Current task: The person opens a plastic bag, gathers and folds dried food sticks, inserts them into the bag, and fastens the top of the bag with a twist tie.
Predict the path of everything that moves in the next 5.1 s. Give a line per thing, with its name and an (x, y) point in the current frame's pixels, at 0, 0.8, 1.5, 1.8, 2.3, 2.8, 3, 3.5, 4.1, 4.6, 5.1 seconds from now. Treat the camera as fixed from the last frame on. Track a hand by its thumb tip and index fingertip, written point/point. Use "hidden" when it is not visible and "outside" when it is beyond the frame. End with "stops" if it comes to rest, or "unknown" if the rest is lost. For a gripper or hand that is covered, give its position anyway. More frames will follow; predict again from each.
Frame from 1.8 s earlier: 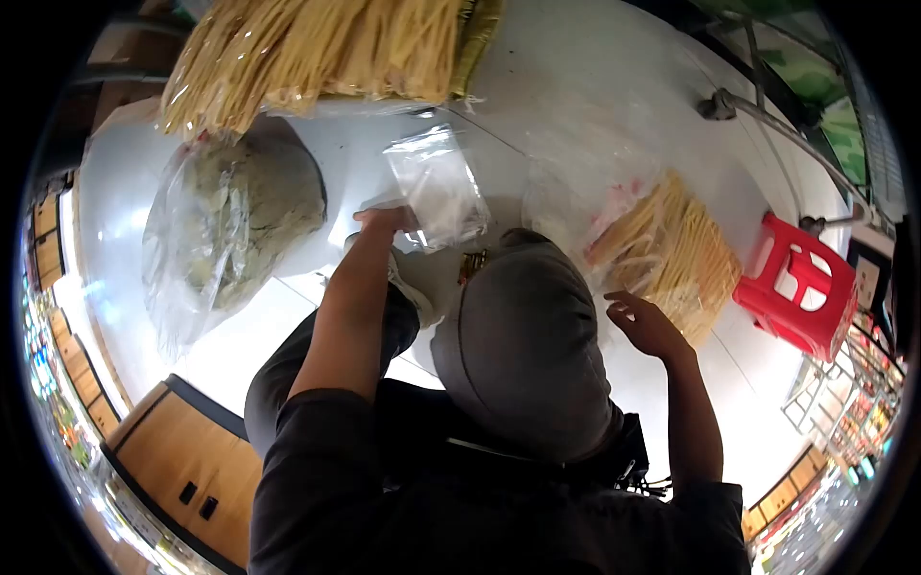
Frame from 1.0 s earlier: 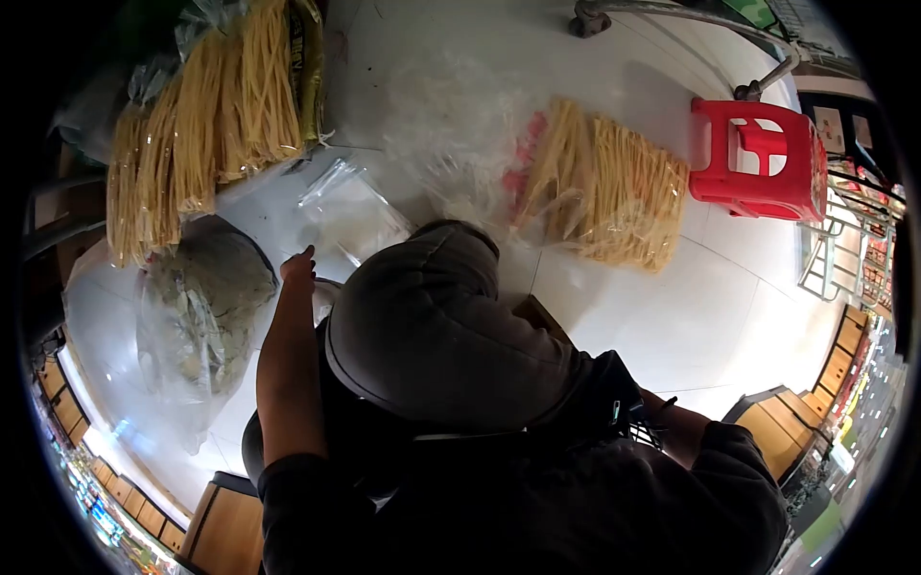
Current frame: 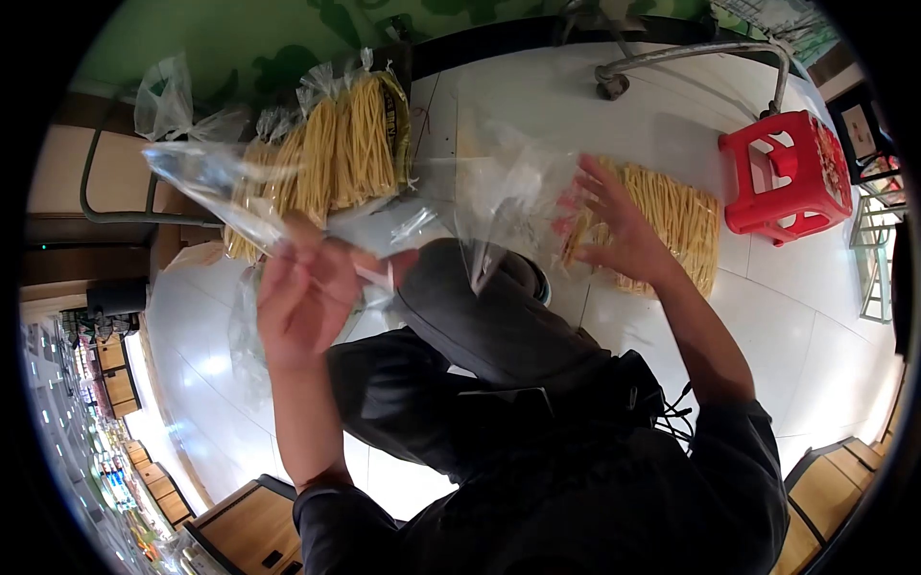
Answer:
small clear plastic bag: (374, 216) (352, 290) (516, 266) (538, 257) (540, 257) (517, 257) (510, 270) (473, 302) (421, 230) (473, 210) (500, 288)
left hand: (290, 271)/(321, 231) (297, 344)/(306, 323) (480, 392)/(486, 375) (502, 400)/(504, 387) (494, 424)/(486, 419) (459, 386)/(447, 359) (439, 373)/(436, 359) (360, 369)/(358, 364) (258, 277)/(253, 268) (416, 219)/(412, 194) (427, 233)/(437, 231)
right hand: (577, 254)/(587, 166) (437, 220)/(438, 213) (550, 206)/(543, 186) (573, 229)/(565, 203) (582, 227)/(573, 194) (576, 215)/(577, 164) (590, 205)/(585, 166) (594, 198)/(581, 192) (587, 163)/(575, 158) (531, 163)/(527, 162) (660, 308)/(656, 314)

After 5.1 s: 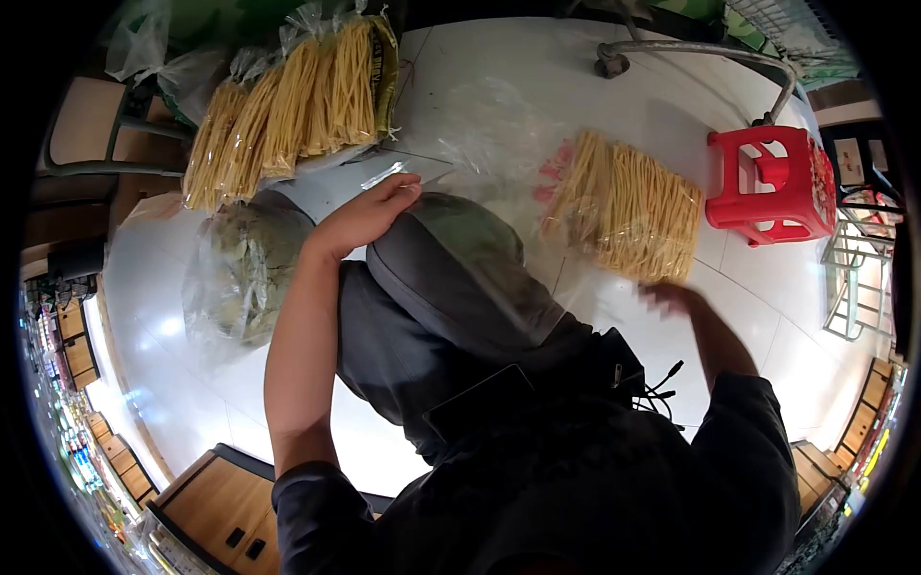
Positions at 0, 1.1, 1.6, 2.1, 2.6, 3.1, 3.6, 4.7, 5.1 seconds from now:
small clear plastic bag: (489, 252) (493, 275) (486, 274) (476, 264) (466, 260) (512, 101) outside (466, 152) (462, 148)
left hand: (415, 183)/(424, 183) (422, 197)/(442, 189) (434, 211)/(459, 185) (193, 489)/(264, 416) (288, 555)/(243, 530) (218, 350)/(104, 78) unknown
right hand: (639, 289)/(632, 294) (627, 324)/(619, 336) (483, 164)/(472, 175) (485, 173)/(473, 162) (494, 173)/(476, 145) (625, 30)/outside outside (429, 269)/(461, 209) (471, 238)/(469, 198)

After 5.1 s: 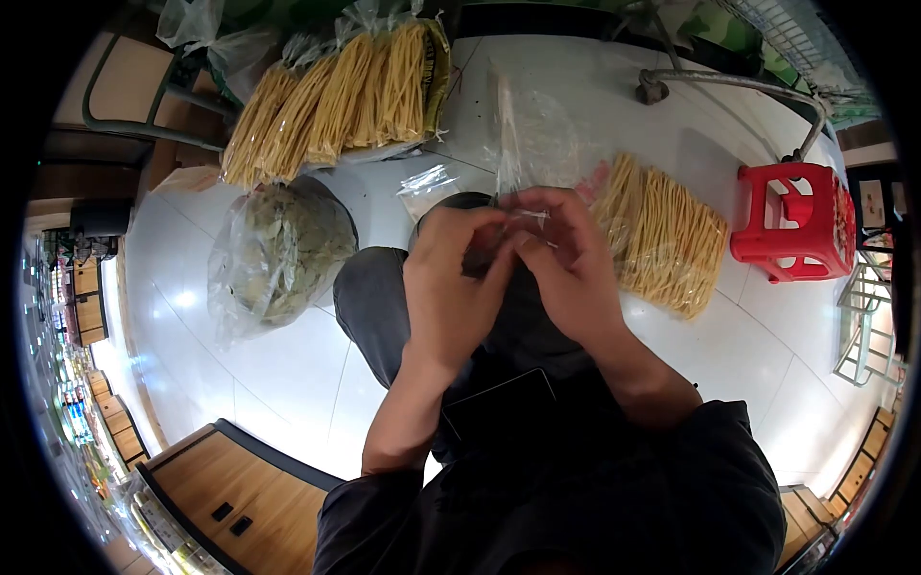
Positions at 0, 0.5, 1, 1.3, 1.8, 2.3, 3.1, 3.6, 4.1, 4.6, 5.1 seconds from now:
small clear plastic bag: (521, 151) (534, 159) (497, 136) (432, 124) (420, 128) (424, 112) (448, 118) (463, 133) (473, 139) stops
bundle of dried yellow sticks: (616, 206) (616, 206) (616, 206) (616, 206) (616, 206) (616, 206) (603, 208) (606, 194) (606, 193) (601, 184) (571, 198)
left hand: (507, 244)/(501, 216) (558, 250)/(552, 222) (471, 153)/(434, 115) (362, 117)/(330, 104) (403, 129)/(380, 99) (404, 135)/(388, 103) (438, 146)/(418, 116) (439, 152)/(419, 125) (441, 157)/(427, 128) (444, 158)/(431, 127) (437, 157)/(422, 128)
right hand: (520, 235)/(522, 197) (575, 188)/(563, 167) (621, 69)/(593, 68) (539, 109)/(531, 102) (547, 174)/(549, 172) (593, 178)/(597, 176) (584, 183)/(593, 180) (596, 172)/(608, 171) (601, 173)/(615, 175) (582, 180)/(595, 177) (550, 195)/(559, 187)

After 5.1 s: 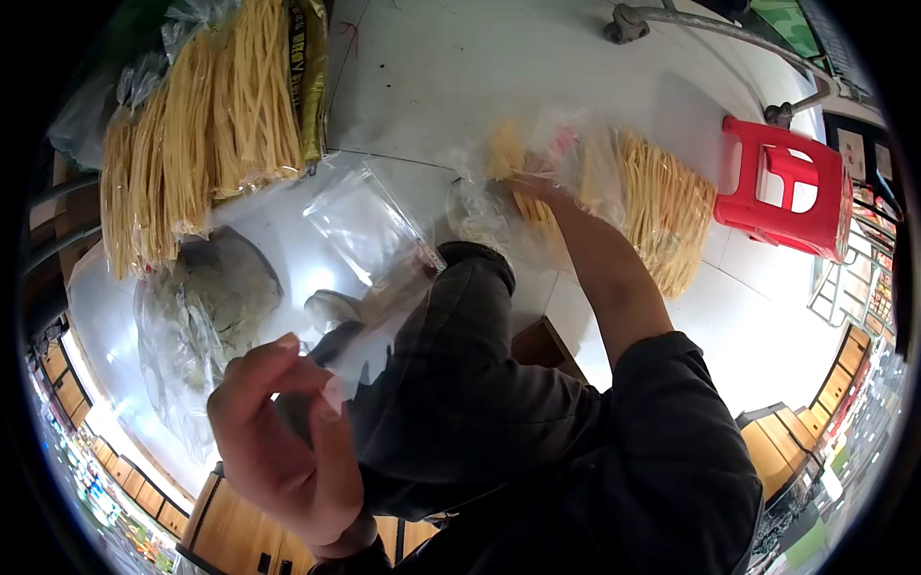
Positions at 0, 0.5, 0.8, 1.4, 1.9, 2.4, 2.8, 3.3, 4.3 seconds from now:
small clear plastic bag: (377, 295) (352, 298) (304, 314) (366, 365) (370, 373) (378, 386) (381, 387) (368, 375) (316, 362)
bundle of dried yellow sticks: (530, 194) (504, 210) (524, 240) (595, 563) (736, 402) (805, 452) outside hidden outside
large clear bag of sticks with red print: (636, 204) (630, 206) (625, 212) (624, 249) stops
left hand: (317, 399)/(263, 343) (322, 393)/(281, 339) (317, 372)/(259, 310) (346, 367)/(296, 308) (367, 363)/(348, 347) (366, 355)/(361, 350) (350, 367)/(349, 352) (344, 363)/(319, 307) (314, 348)/(234, 292)
right hand: (499, 183)/(508, 164) (489, 206)/(495, 184) (535, 182)/(541, 153) (596, 212)/(605, 180) (780, 239)/(807, 168) (701, 496)/(854, 460) (433, 457)/(368, 389) (456, 387)/(389, 313) (495, 293)/(399, 202)

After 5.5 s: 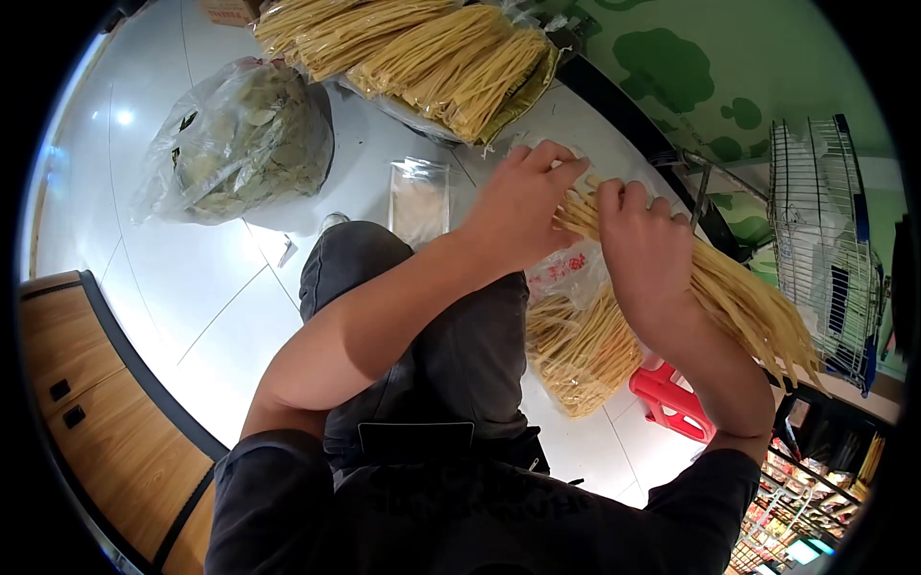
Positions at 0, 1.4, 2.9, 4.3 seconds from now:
small clear plastic bag: (532, 201) (518, 169) (552, 140) (553, 207)
bundle of dried yellow sticks: (691, 273) (695, 254) (652, 291) (722, 158)
left hand: (567, 231)/(583, 163) (567, 234)/(602, 168) (566, 210)/(606, 184) (600, 221)/(594, 159)
right hand: (629, 223)/(627, 196) (637, 251)/(629, 201) (587, 259)/(584, 193) (663, 218)/(648, 188)

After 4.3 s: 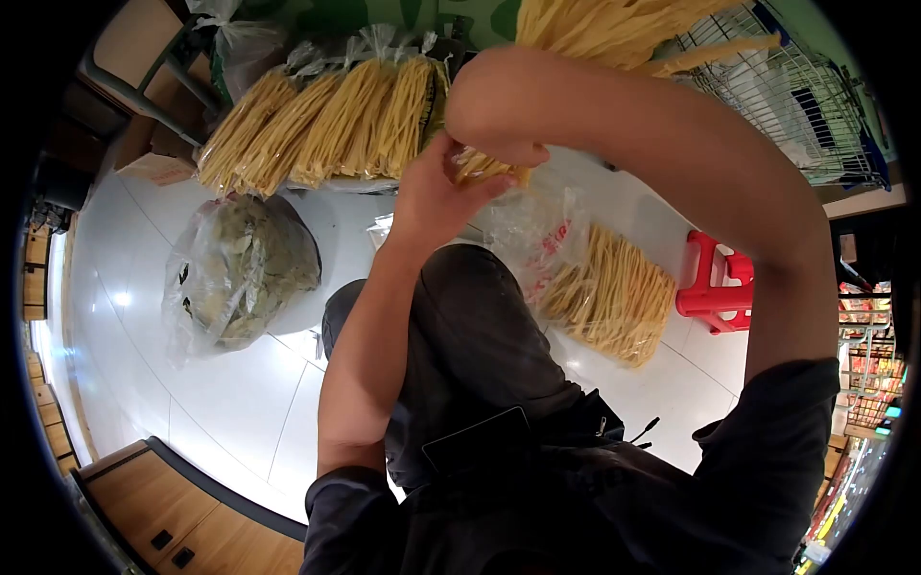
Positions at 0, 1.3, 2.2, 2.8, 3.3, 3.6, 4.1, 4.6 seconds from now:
small clear plastic bag: (468, 194) (385, 226) (376, 235) (366, 236) (347, 245) (340, 250) (374, 262) (436, 309)
bundle of dried yellow sticks: (568, 65) (548, 53) (483, 31) (504, 24) (610, 91) (621, 127) (634, 175) (642, 208)
left hand: (508, 182)/(479, 138) (512, 185)/(491, 150) (484, 173)/(471, 146) (484, 165)/(465, 140) (481, 179)/(453, 134) (485, 181)/(474, 133) (525, 226)/(470, 145) (496, 222)/(504, 210)
right hand: (547, 147)/(522, 132) (486, 142)/(459, 137) (421, 165)/(398, 156) (501, 278)/(504, 249) (529, 114)/(579, 49) (573, 163)/(600, 47) (635, 190)/(691, 76) (667, 236)/(709, 108)

